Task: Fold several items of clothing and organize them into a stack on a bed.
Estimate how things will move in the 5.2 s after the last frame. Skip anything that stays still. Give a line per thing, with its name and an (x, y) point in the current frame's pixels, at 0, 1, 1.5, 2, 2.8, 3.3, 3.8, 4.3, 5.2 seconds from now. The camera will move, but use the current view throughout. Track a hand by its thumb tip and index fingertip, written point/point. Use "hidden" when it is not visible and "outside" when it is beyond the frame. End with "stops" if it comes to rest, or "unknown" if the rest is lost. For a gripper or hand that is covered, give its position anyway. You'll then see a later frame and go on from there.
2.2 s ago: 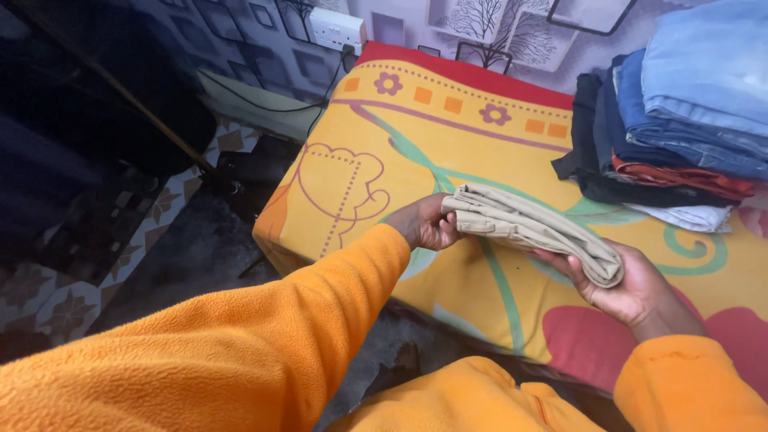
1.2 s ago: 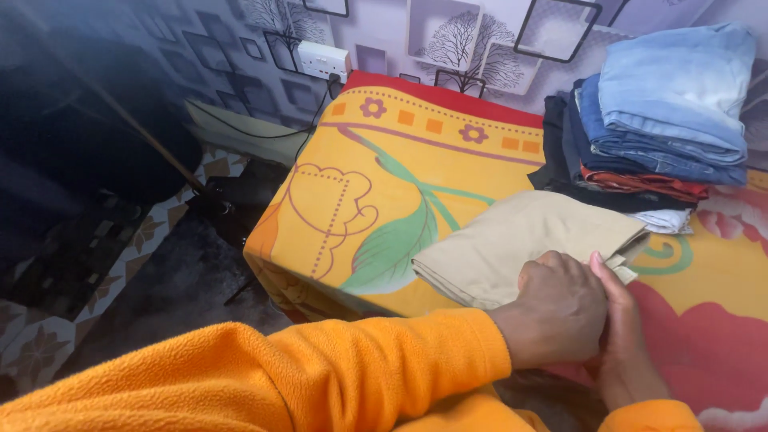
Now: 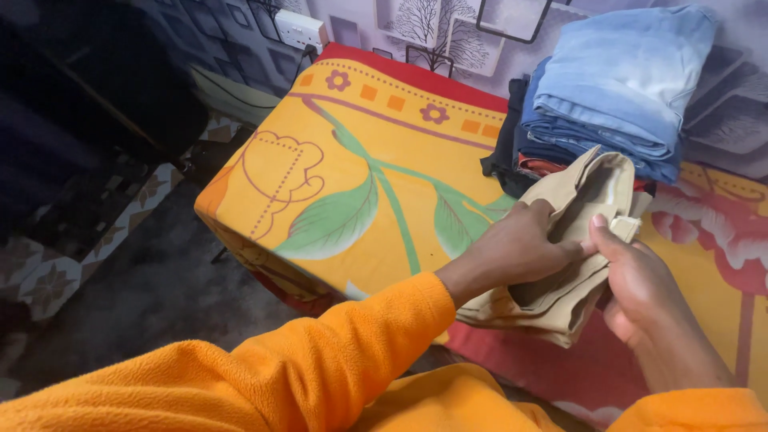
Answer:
folded khaki trousers: (564, 246) (553, 203) (627, 175) (746, 30) (682, 77) (675, 68) (656, 40) (623, 36) (666, 74)
left hand: (593, 247)/(542, 215) (614, 264)/(583, 206) (532, 83)/(524, 109) (684, 14)/(678, 23) (641, 61)/(604, 65) (549, 61)/(557, 81) (512, 132)/(523, 132) (488, 168)/(494, 172) (641, 72)/(641, 90)
right hand: (603, 220)/(579, 238) (605, 192)/(575, 203) (705, 152)/(669, 180) unknown

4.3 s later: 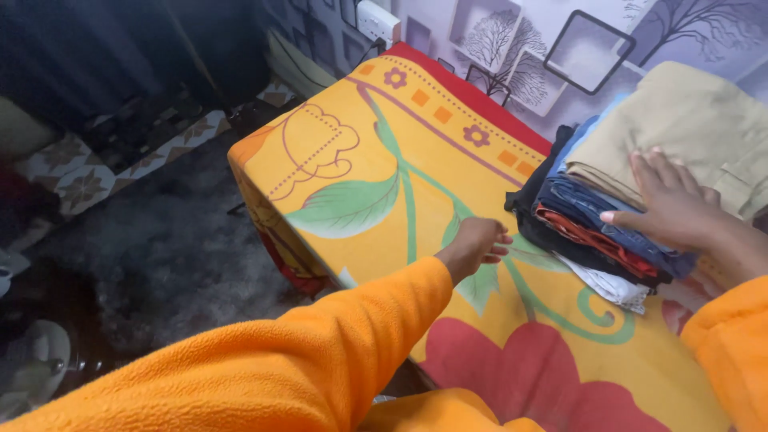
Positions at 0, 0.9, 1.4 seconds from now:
folded khaki trousers: (678, 138) (714, 189) (753, 187)
left hand: (500, 224)/(505, 230) (687, 179)/(682, 196) (728, 182)/(726, 174)
right hand: (612, 213)/(644, 148) (746, 249)/outside outside/(755, 263)

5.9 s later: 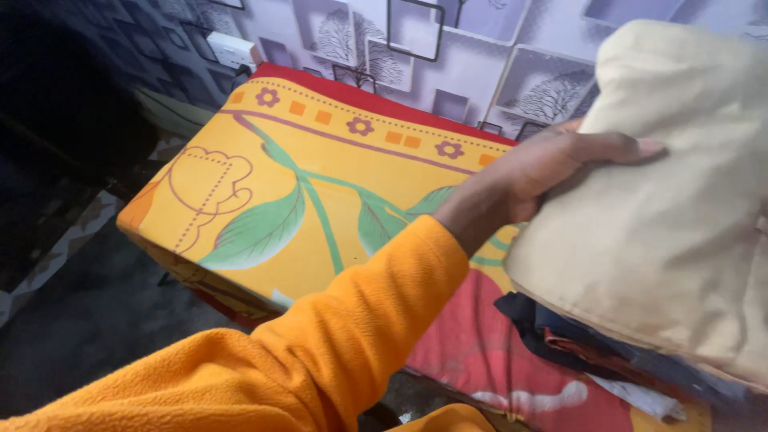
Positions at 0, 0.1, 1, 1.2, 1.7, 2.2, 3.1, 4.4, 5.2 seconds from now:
folded khaki trousers: (654, 198) (569, 175) (383, 235) (377, 225) stops
folded light blue jeans: hidden hidden (639, 270) (639, 270) (677, 269) (686, 268) (631, 192) (388, 221) (396, 235)
folded medium blue jeans: hidden hidden (634, 326) (634, 326) (634, 326) (634, 326) (634, 326) (634, 326) (681, 287)
left hand: (647, 155)/(663, 149) (538, 136)/(556, 117) (392, 256)/(380, 229) (538, 248)/(519, 255) (639, 258)/(619, 247) (633, 239)/(582, 233) (565, 159)/(582, 177) (381, 226)/(376, 193) (619, 258)/(574, 251)

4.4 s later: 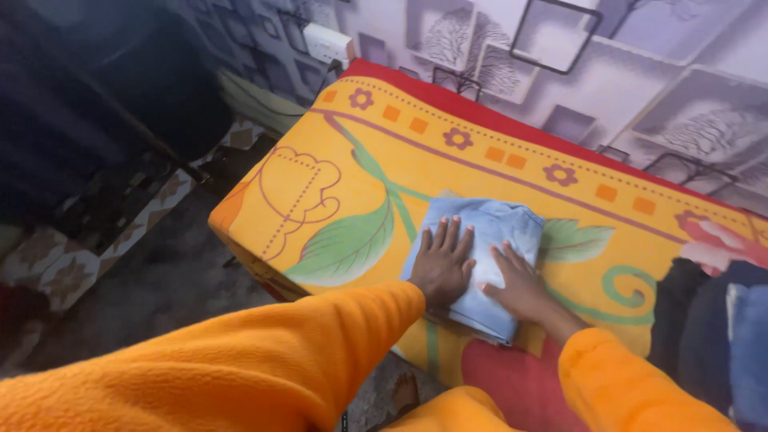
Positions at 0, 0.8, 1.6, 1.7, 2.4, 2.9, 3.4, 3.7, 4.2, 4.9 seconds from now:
folded light blue jeans: (480, 258) (431, 312) stops
folded medium blue jeans: (750, 342) outside outside outside (570, 219) (494, 259) (485, 262) stops
folded navy garment: (757, 427) (757, 427) (757, 427) (757, 427) (757, 427) (757, 427) (757, 427) (759, 359) (756, 350) (754, 280)
left hand: (472, 263)/(468, 225) outside/(716, 320) outside outside (492, 199)/(495, 210) (472, 251)/(460, 212) (555, 290)/(546, 245) (734, 353)/(683, 322) outside (761, 256)/(757, 268)
right hand: (486, 284)/(503, 245) outside outside outside (636, 235)/(630, 216) (510, 296)/(529, 260) (643, 316)/(657, 294) outside outside outside

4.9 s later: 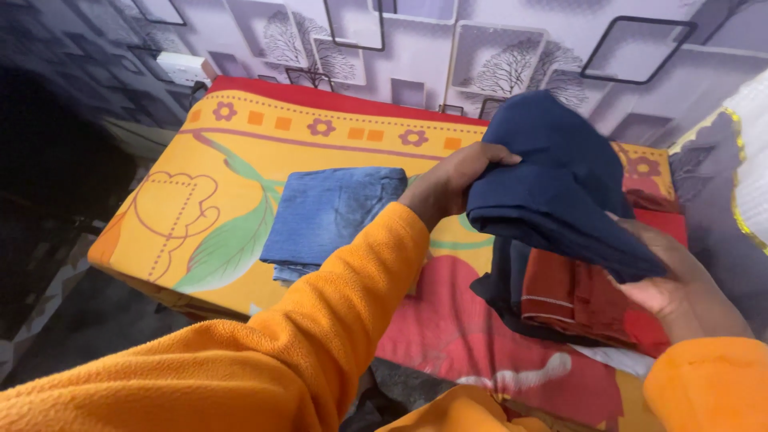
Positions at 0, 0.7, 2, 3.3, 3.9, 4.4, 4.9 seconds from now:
folded navy garment: (554, 186) (334, 210) (342, 219) (367, 275) stops
folded red clothes with patterned waistband: (594, 294) (594, 294) (594, 294) (612, 253) (516, 191) (328, 209) (327, 210)
left hand: (512, 160)/(521, 171) (287, 202)/(280, 190) (326, 205)/(313, 173) (563, 248)/(578, 254) (454, 196)/(462, 202) (280, 216)/(283, 204) (306, 201)/(301, 199)
right hand: (618, 217)/(600, 211) (368, 226)/(390, 210) (336, 222)/(353, 185) (680, 272)/(655, 272) (568, 192)/(556, 177) (349, 222)/(359, 195) (307, 202)/(337, 185)

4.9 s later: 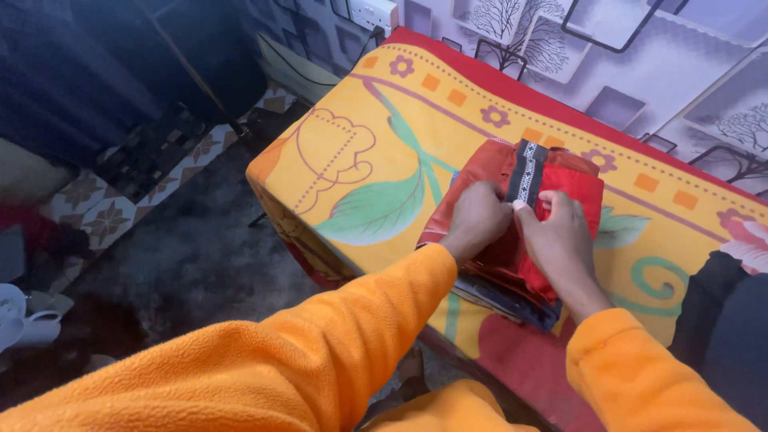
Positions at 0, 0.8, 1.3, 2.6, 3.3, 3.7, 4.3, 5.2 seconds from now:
folded red clothes with patterned waistband: (522, 216) (506, 224) (529, 216) (508, 218) stops
folded dark grey garment: (738, 342) (738, 342) (738, 342) outside outside outside (686, 224) (506, 192)
left hand: (509, 200)/(499, 194) (552, 215)/(563, 215) (516, 218)/(528, 195) outside/(750, 346) outside/(759, 314) outside (610, 182)/(616, 203) (459, 168)/(444, 141)
right hand: (521, 204)/(550, 194) (569, 230)/(559, 213) (466, 241)/(477, 206) outside outside outside (746, 235)/(700, 226) (548, 209)/(551, 218)

